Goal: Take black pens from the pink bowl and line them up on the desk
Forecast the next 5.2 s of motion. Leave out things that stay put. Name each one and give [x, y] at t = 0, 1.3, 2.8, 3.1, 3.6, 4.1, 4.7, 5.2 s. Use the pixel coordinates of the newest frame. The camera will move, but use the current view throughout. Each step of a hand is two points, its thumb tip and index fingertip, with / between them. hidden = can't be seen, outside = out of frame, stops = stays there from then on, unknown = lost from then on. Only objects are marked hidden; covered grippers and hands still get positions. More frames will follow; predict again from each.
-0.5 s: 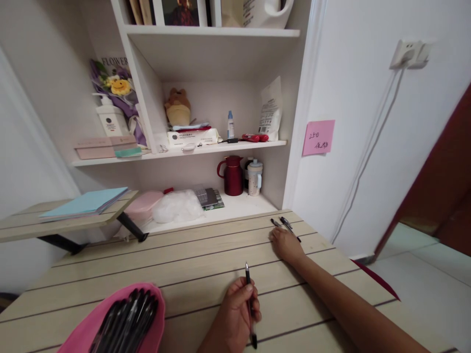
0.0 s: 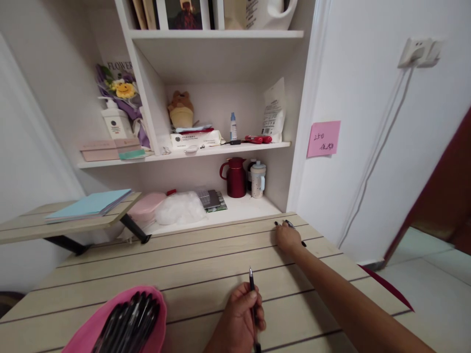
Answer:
black pen: [254, 308] [253, 314] [255, 332] [254, 325] [255, 329] [259, 331] [253, 327] [254, 325]
left hand: [259, 296]/[254, 294] [259, 293]/[257, 288] [256, 290]/[259, 300] [255, 288]/[258, 301] [255, 289]/[258, 302] [259, 294]/[262, 308] [254, 288]/[258, 301] [256, 289]/[260, 303]
right hand: [281, 234]/[278, 233] [246, 281]/[250, 282] [254, 278]/[256, 289] [256, 277]/[251, 284] [256, 279]/[249, 282] [263, 271]/[257, 272] [290, 248]/[290, 248] [292, 235]/[291, 237]

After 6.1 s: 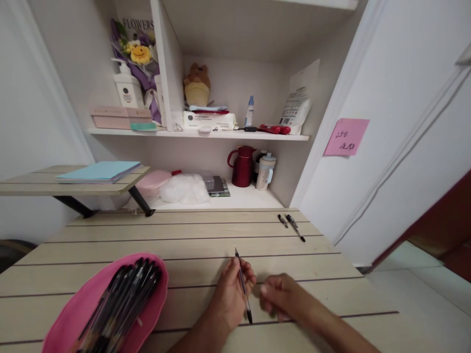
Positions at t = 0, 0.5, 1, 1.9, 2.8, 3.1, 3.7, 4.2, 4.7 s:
black pen: [244, 286] [259, 246] [282, 226] [284, 226] [284, 225] [284, 224] [286, 224] [288, 227] [288, 227]
left hand: [241, 260]/[243, 265] [232, 254]/[242, 252] [239, 260]/[249, 259] [237, 260]/[249, 258] [241, 261]/[250, 260] [241, 261]/[250, 260] [242, 261]/[250, 260] [243, 262]/[251, 261] [209, 270]/[213, 261]
right hand: [260, 282]/[267, 298] [269, 266]/[270, 273] [291, 237]/[290, 240] [292, 237]/[294, 238] [291, 235]/[293, 236] [291, 234]/[293, 236] [291, 233]/[293, 236] [288, 256]/[290, 259] [242, 311]/[242, 310]

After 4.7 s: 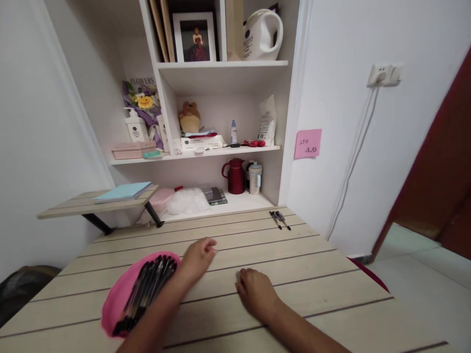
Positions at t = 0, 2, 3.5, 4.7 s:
black pen: hidden [243, 259] [244, 270] [244, 270]
black pen cap: hidden [246, 244] [267, 215] [267, 215]
left hand: [214, 251]/[216, 246] [249, 266]/[250, 261] [247, 260]/[250, 259] [247, 261]/[251, 260]
right hand: [242, 283]/[243, 285] [244, 239]/[243, 249] [271, 217]/[272, 219] [280, 226]/[284, 228]

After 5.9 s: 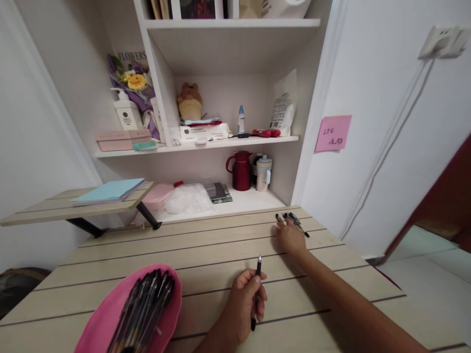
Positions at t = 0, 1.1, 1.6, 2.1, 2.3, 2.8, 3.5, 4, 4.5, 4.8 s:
black pen: [256, 292] [256, 294] [254, 301] [255, 302] [255, 300] [255, 303] [256, 298] stops
right hand: [278, 230]/[278, 230] [267, 239]/[266, 251] [256, 260]/[258, 272] [260, 261]/[259, 269] [261, 260]/[256, 264] [259, 263]/[257, 269] [273, 251]/[271, 247] [291, 235]/[293, 239] [287, 230]/[290, 231] [287, 230]/[291, 230]

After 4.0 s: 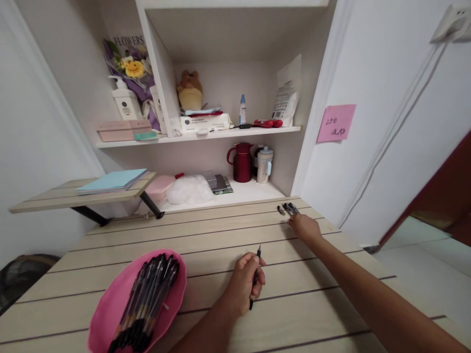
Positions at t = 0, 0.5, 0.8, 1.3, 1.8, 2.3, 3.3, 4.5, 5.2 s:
black pen: [255, 278] [255, 277] [255, 278] [254, 278] [249, 270] [250, 271] [251, 261] [283, 215] [284, 220]
left hand: [259, 257]/[263, 265] [258, 257]/[263, 265] [258, 259]/[263, 265] [254, 255]/[261, 261] [248, 250]/[248, 252] [251, 252]/[250, 255] [243, 249]/[245, 247] [247, 251]/[248, 247] [248, 251]/[249, 247]
right hand: [289, 223]/[291, 227] [286, 219]/[288, 219] [286, 219]/[290, 219] [290, 230]/[293, 236] [289, 221]/[292, 224] [287, 219]/[289, 221] [257, 277]/[266, 282] [289, 224]/[288, 226] [284, 235]/[285, 239]

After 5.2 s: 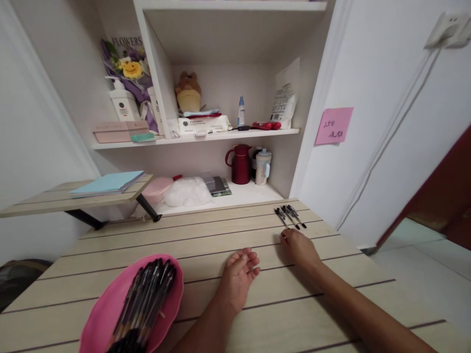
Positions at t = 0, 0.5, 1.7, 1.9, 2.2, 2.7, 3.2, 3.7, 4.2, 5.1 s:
black pen: hidden hidden [212, 300] [246, 282] [253, 293] [251, 285] [251, 282] [254, 283] stops
black pen cap: hidden hidden [219, 266] [244, 266] [258, 257] [280, 237] [279, 205] [272, 214] stops
left hand: [247, 256]/[248, 252] [250, 263]/[250, 264] [214, 289]/[215, 291] [252, 277]/[253, 281] [258, 286]/[262, 281] [253, 274]/[257, 268] [255, 269]/[261, 265] [258, 270]/[264, 268] stops
right hand: [284, 239]/[284, 242] [259, 322]/[254, 321] [243, 281]/[235, 284] [241, 251]/[242, 263] [258, 243]/[256, 249] [279, 225]/[274, 229] [275, 210]/[276, 208] [270, 209]/[272, 210] [278, 216]/[283, 219] [277, 218]/[280, 220]

